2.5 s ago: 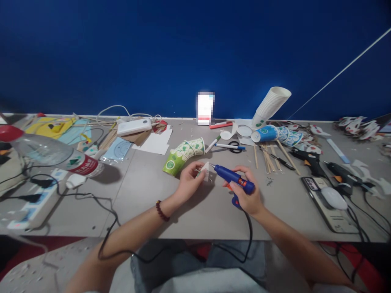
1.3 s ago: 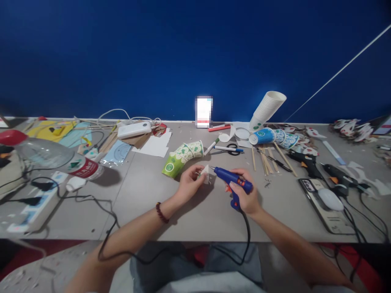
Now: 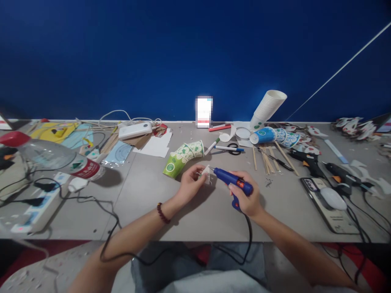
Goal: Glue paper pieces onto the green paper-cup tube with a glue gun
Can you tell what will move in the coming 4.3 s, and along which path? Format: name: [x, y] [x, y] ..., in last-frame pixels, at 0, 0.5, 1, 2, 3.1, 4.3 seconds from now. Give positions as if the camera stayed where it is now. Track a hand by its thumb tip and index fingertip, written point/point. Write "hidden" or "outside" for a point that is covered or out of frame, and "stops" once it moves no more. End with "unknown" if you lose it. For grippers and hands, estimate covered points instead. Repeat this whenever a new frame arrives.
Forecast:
blue hot glue gun: [233, 181] [233, 180] [242, 174] [237, 178] [232, 177] [232, 178]
right hand: [230, 184]/[229, 175] [230, 182]/[231, 174] [246, 169]/[229, 176] [225, 181]/[227, 187] stops

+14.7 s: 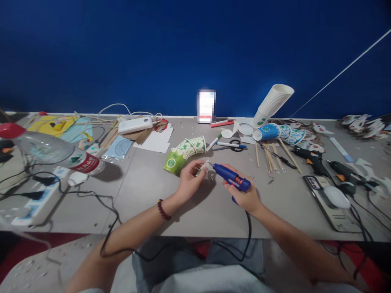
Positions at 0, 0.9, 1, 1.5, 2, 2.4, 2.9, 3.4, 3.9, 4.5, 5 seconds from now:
blue hot glue gun: [232, 177] [235, 177] [235, 178] [232, 181] [227, 187] [226, 186] [225, 188] [225, 189] [242, 174] [224, 179] [184, 188]
small white paper piece: [206, 168] [207, 169] [207, 169] [206, 168] [205, 169] [204, 170] [202, 169] [202, 168] [203, 166] [175, 172] [124, 205]
left hand: [207, 168]/[206, 165] [208, 169]/[208, 166] [209, 169]/[208, 166] [209, 167]/[208, 164] [207, 166]/[208, 165] [208, 167]/[209, 166] [207, 166]/[207, 166] [205, 165]/[203, 168] [206, 165]/[204, 163] [175, 171]/[175, 168] [123, 199]/[118, 194]
right hand: [226, 184]/[221, 166] [228, 183]/[224, 166] [227, 183]/[223, 167] [227, 187]/[222, 168] [223, 191]/[219, 170] [223, 191]/[219, 170] [222, 191]/[218, 170] [222, 192]/[219, 171] [235, 181]/[228, 176] [223, 177]/[219, 181] [184, 185]/[184, 185]

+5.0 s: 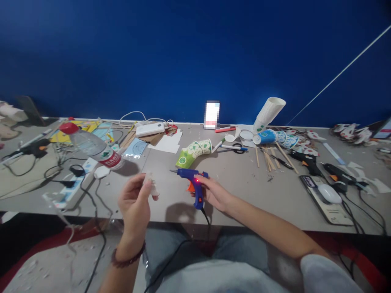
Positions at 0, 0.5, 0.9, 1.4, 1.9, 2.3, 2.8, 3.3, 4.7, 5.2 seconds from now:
blue hot glue gun: [194, 180] [169, 188] [163, 185] [166, 188] stops
small white paper piece: [151, 186] [147, 185] [137, 184] [153, 183] [182, 180] [184, 182] [201, 183] [227, 161] [239, 153] [238, 154]
green paper-cup tube: [193, 152] [193, 152] [193, 152] [193, 152] [193, 152] [193, 152] [193, 152] [193, 152] [203, 159] [198, 162]
left hand: [151, 180]/[146, 177] [147, 180]/[141, 178] [136, 179]/[129, 177] [152, 178]/[148, 175] [182, 179]/[179, 178] [151, 206]/[154, 205] [148, 261]/[146, 265] [164, 248]/[168, 243] [220, 160]/[222, 145] [216, 162]/[221, 146]
right hand: [195, 177]/[193, 179] [167, 189]/[174, 182] [162, 185]/[166, 181] [167, 190]/[171, 181] [182, 185]/[187, 185] [187, 186]/[190, 187] [205, 186]/[208, 188] [231, 164]/[231, 163] [241, 154]/[244, 150] [241, 156]/[243, 156]

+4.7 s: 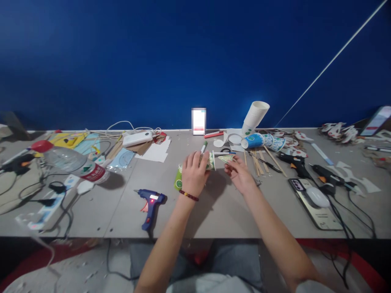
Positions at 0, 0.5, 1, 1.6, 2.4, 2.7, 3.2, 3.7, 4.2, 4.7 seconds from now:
small white paper piece: [225, 160] [223, 162] [219, 165] [219, 164] [220, 165] [220, 165] [221, 164] [224, 162] [230, 166] [233, 167]
left hand: [206, 169]/[208, 152] [203, 170]/[207, 154] [200, 167]/[207, 157] [203, 170]/[209, 158] [205, 171]/[211, 159] [205, 171]/[211, 159] [205, 172]/[212, 160] [206, 171]/[210, 158] [211, 172]/[215, 161] [214, 173]/[220, 164]
right hand: [227, 161]/[231, 156] [225, 164]/[228, 163] [221, 167]/[217, 165] [221, 167]/[215, 164] [224, 168]/[213, 165] [224, 168]/[213, 165] [224, 169]/[213, 165] [224, 164]/[228, 153] [222, 165]/[222, 163] [220, 167]/[222, 165]

